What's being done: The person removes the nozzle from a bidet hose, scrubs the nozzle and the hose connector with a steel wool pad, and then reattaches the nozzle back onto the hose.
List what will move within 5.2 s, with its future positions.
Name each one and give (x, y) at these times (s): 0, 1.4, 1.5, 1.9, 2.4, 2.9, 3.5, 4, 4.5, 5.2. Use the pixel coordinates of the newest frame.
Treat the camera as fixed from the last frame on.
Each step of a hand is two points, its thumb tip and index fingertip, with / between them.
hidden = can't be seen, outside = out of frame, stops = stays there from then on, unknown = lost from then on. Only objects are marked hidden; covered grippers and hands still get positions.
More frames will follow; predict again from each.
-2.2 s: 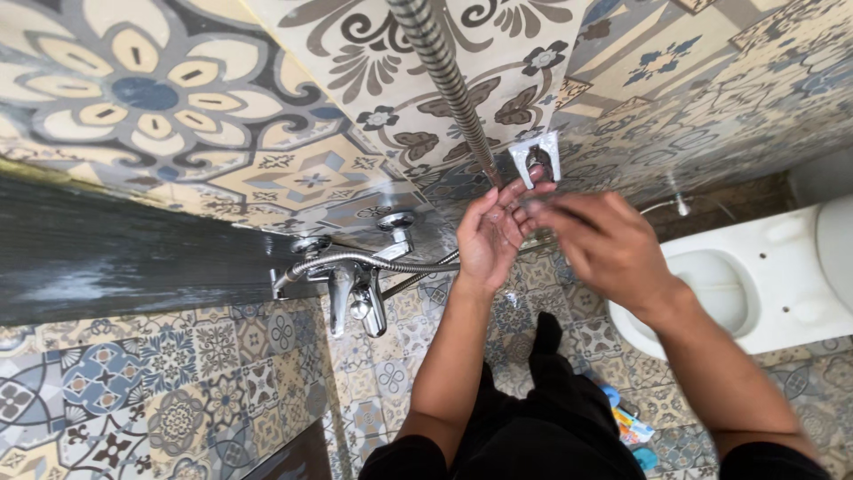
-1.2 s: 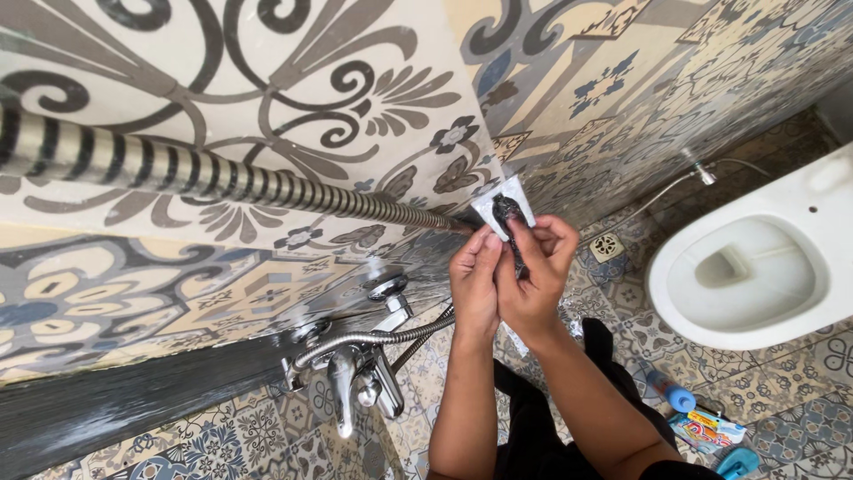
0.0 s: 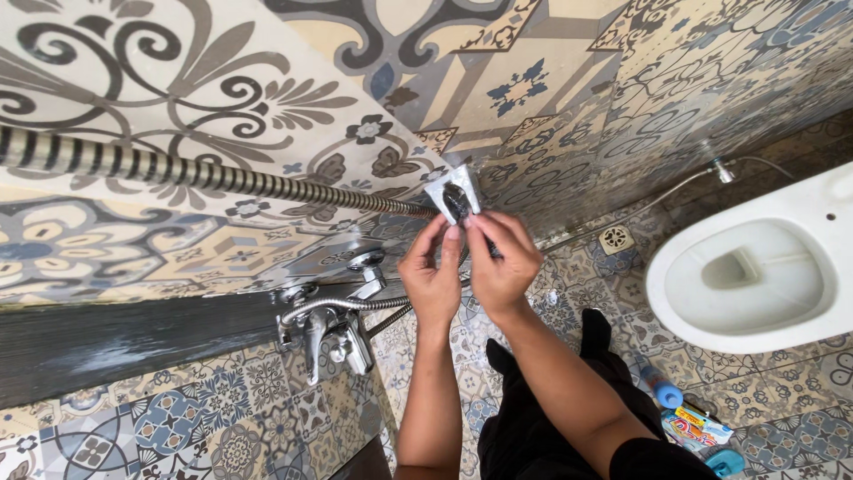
left hand: (456, 231)/(446, 212) (448, 223)/(451, 206) (449, 224)/(451, 208) (449, 234)/(435, 213) (456, 202)/(446, 196) (444, 212)/(431, 190) (438, 215)/(429, 189) (440, 218)/(428, 189) (445, 219)/(430, 190) (437, 219)/(425, 190)
right hand: (473, 220)/(475, 212) (464, 242)/(458, 212) (471, 235)/(465, 202) (473, 230)/(477, 227) (466, 229)/(470, 204) (467, 224)/(465, 192) stops

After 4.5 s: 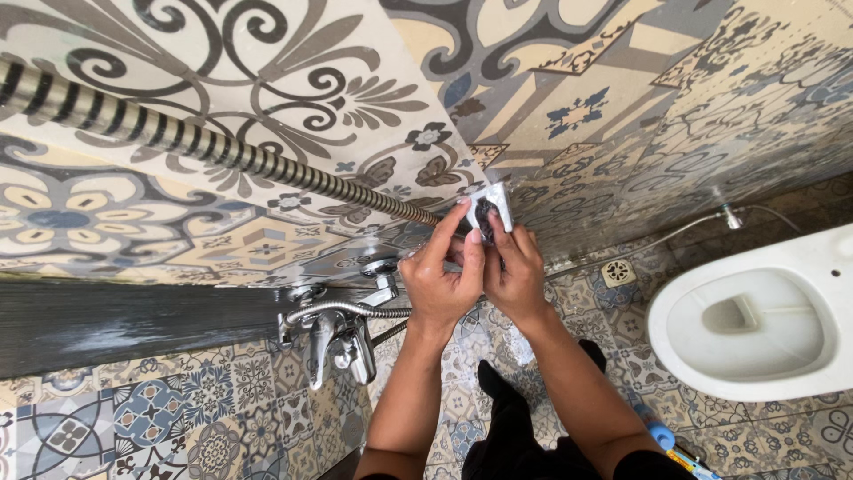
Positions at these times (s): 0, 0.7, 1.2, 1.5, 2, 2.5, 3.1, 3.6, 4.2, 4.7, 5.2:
steel wool pad: (485, 219) (486, 215) (493, 214) (494, 213) (493, 210) (489, 209) (490, 221) (492, 204) (528, 276) (495, 200) (462, 212)
left hand: (475, 230)/(463, 200) (467, 229)/(459, 200) (459, 232)/(448, 198) (464, 233)/(448, 196) (473, 241)/(452, 199) (478, 242)/(449, 197) (478, 248)/(446, 202) (477, 256)/(448, 205) (457, 239)/(464, 212) (459, 221)/(484, 218) (462, 222)/(483, 214)
right hand: (486, 239)/(491, 208) (488, 238)/(490, 205) (481, 243)/(491, 210) (479, 245)/(493, 209) (482, 243)/(493, 206) (480, 243)/(490, 207) (497, 255)/(499, 230) (485, 236)/(485, 199) (522, 276)/(534, 245) (486, 221)/(494, 225) (469, 229)/(474, 230)

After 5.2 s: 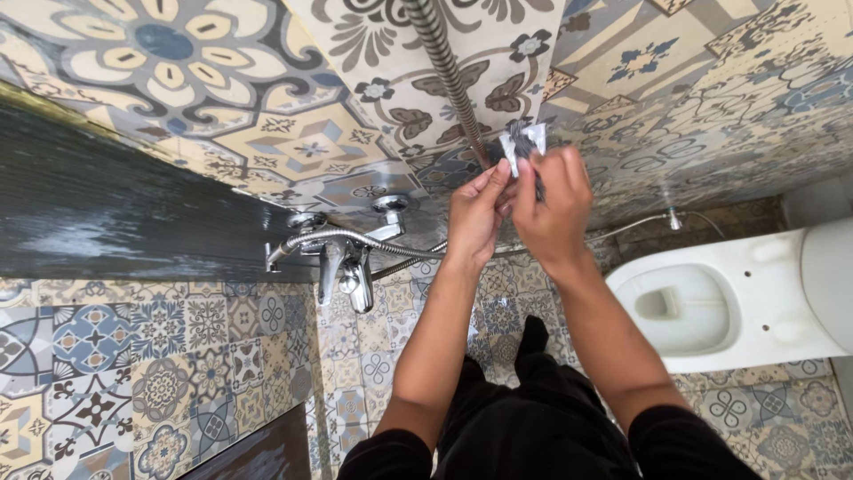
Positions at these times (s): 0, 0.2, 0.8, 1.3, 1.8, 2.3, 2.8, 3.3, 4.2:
steel wool pad: (525, 144) (501, 145) (497, 157) (486, 151) (478, 142) (543, 152) (553, 131) (558, 157) (567, 146)
right hand: (529, 161)/(534, 162) (495, 161)/(507, 163) (489, 174)/(493, 177) (490, 174)/(494, 166) (490, 172)/(497, 163) (541, 150)/(548, 144) (553, 141)/(559, 146) (558, 155)/(561, 165) (554, 148)/(559, 157)

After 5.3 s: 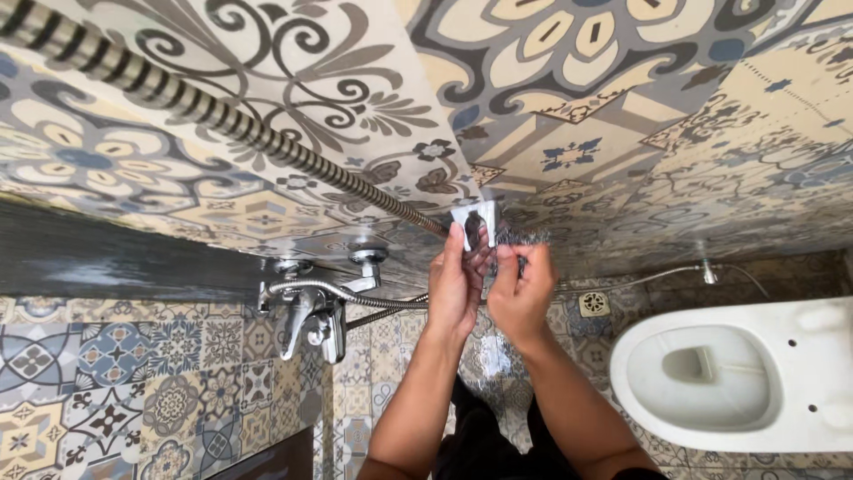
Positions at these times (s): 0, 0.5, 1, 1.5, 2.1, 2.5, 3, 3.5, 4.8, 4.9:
steel wool pad: (520, 249) (513, 237) (502, 223) (525, 224) (502, 268) (490, 265) (482, 270) (464, 287) (398, 396) (400, 401)
chrome faucet lever: (295, 321) (295, 321) (295, 321) (295, 321) (295, 321) (295, 321) (295, 321) (295, 321) (332, 277) (332, 278)
left hand: (451, 228)/(480, 229) (452, 226)/(480, 227) (455, 227)/(484, 224) (451, 230)/(483, 226) (456, 237)/(479, 241) (447, 240)/(476, 240) (451, 239)/(472, 244) (427, 248)/(465, 236) (385, 374)/(375, 351) (388, 371)/(388, 352)
right hand: (504, 238)/(510, 246) (496, 229)/(501, 235) (493, 222)/(504, 229) (512, 226)/(512, 237) (515, 235)/(510, 238) (496, 247)/(490, 237) (485, 250)/(473, 246) (455, 287)/(464, 276) (388, 390)/(395, 382) (390, 393)/(397, 388)

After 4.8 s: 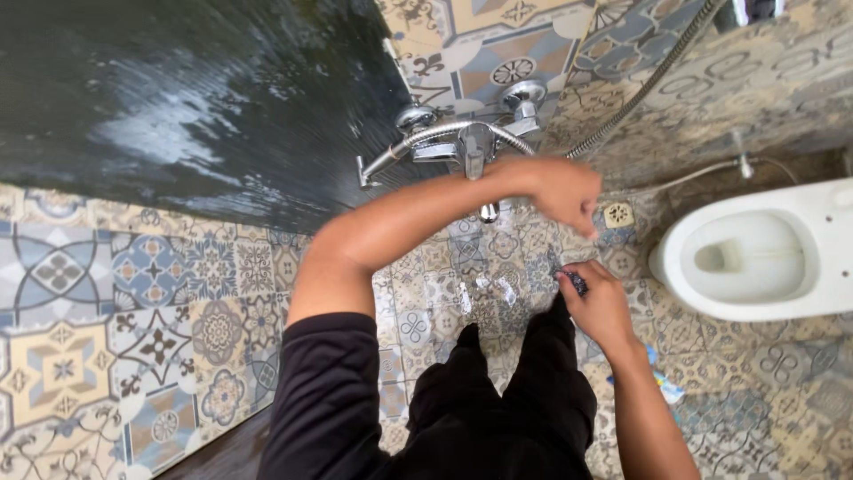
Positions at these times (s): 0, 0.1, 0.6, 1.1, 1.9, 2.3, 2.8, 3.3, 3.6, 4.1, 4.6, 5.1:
steel wool pad: (574, 281) (567, 291) (514, 250) (517, 251) (548, 241) (557, 249) (546, 248) (536, 247) (530, 247) (535, 248) (530, 246) (525, 243)
chrome faucet lever: (473, 151) (472, 152) (543, 147) stops
left hand: (592, 241)/(560, 223) (606, 231)/(587, 217) (496, 293)/(508, 302) (497, 213)/(507, 199) (475, 214)/(510, 193) (515, 205)/(526, 198) (537, 217)/(537, 206) (509, 218)/(520, 220) (526, 221)/(535, 210) (521, 210)/(529, 230) (526, 233)/(533, 221) (493, 226)/(532, 225)
right hand: (560, 276)/(565, 268) (553, 285)/(559, 279) (514, 229)/(504, 223) (521, 228)/(517, 219) (572, 227)/(557, 221) (582, 236)/(568, 236) (544, 229)/(537, 217) (518, 226)/(512, 216) (534, 232)/(528, 220) (544, 233)/(544, 226) (537, 224)/(527, 220) (516, 235)/(520, 224)

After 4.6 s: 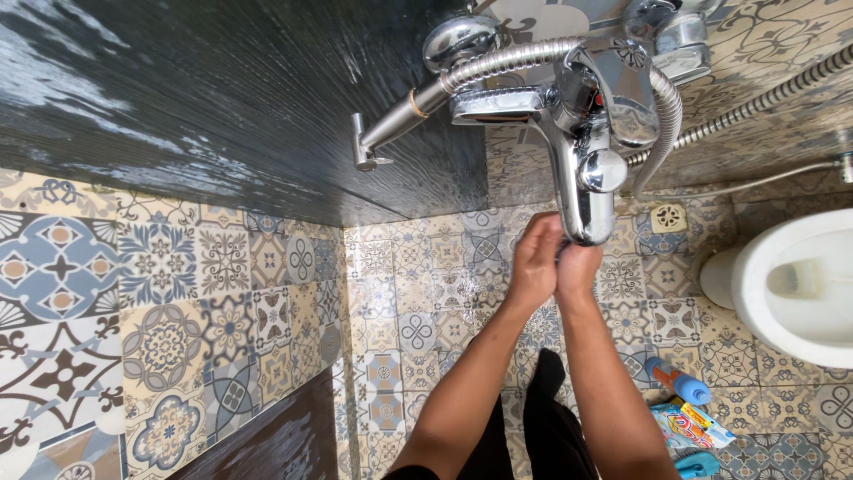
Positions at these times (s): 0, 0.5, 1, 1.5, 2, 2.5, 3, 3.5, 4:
steel wool pad: (564, 248) (558, 245) (539, 211) (532, 229) (532, 200) (527, 215) (608, 212) (554, 244) (549, 231)
left hand: (562, 231)/(571, 215) (516, 219)/(567, 220) (524, 209)/(529, 180) (526, 211)/(537, 197) (539, 205)/(522, 170) (518, 202)/(525, 203) (499, 197)/(544, 179) (523, 202)/(543, 224) (518, 194)/(536, 189)
right hand: (574, 219)/(559, 213) (547, 233)/(551, 218) (579, 192)/(551, 187) (557, 234)/(568, 206) (540, 199)/(530, 187) (551, 220)/(545, 207) (647, 204)/(624, 202) (552, 225)/(545, 213) (545, 215)/(544, 198)

